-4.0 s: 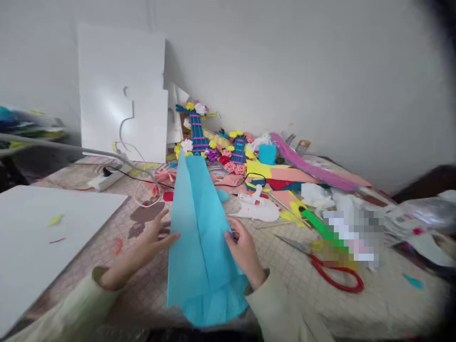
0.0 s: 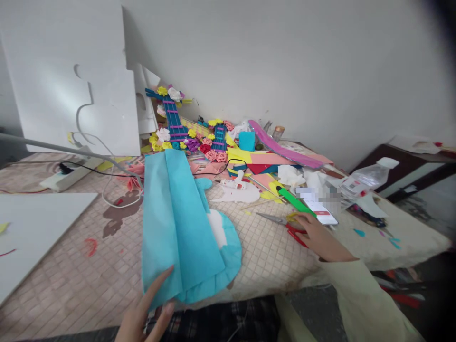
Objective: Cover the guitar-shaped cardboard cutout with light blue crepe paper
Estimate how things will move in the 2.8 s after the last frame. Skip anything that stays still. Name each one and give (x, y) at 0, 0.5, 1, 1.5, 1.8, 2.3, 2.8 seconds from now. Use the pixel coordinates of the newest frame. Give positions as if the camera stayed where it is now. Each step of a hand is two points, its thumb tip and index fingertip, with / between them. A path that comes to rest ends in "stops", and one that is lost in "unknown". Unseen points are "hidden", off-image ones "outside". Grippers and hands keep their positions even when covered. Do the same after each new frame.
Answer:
light blue crepe paper sheet: (175, 219) (174, 220) (172, 215) (172, 216) (172, 216) (171, 217) (169, 231)
red and yellow handled scissors: (291, 226) (304, 238) (298, 256) (258, 302) (220, 272) (209, 274) (223, 262)
left hand: (172, 302)/(172, 271) (167, 300)/(156, 265) (168, 256)/(141, 243) unknown
right hand: (298, 230)/(291, 218) (311, 237)/(306, 232) (300, 261)/(290, 244) (219, 316)/(229, 277) (199, 271)/(215, 258) (195, 268)/(211, 255) (211, 253)/(222, 248)

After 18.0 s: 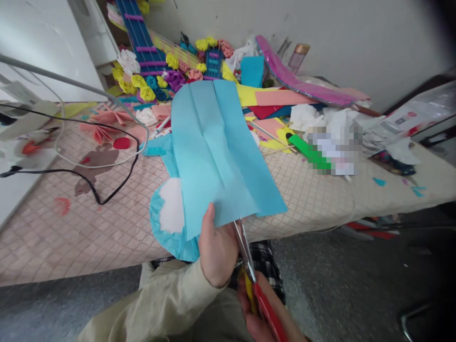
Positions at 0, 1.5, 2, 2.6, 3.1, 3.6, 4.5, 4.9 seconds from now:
left hand: (209, 201)/(217, 183) (206, 207)/(217, 187) (205, 207)/(216, 188) (206, 208)/(218, 191) (202, 209)/(211, 190) (200, 209)/(209, 190) (199, 209)/(214, 190) (199, 209)/(208, 191)

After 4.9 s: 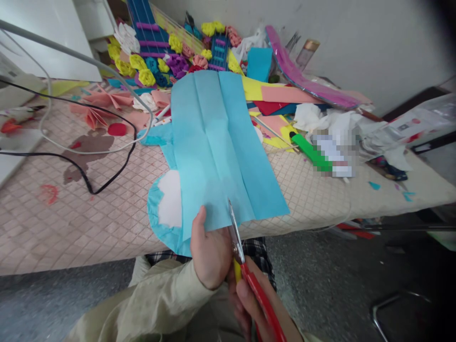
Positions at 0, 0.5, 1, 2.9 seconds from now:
left hand: (201, 204)/(211, 185) (201, 205)/(211, 186) (201, 204)/(211, 186) (208, 213)/(223, 195)

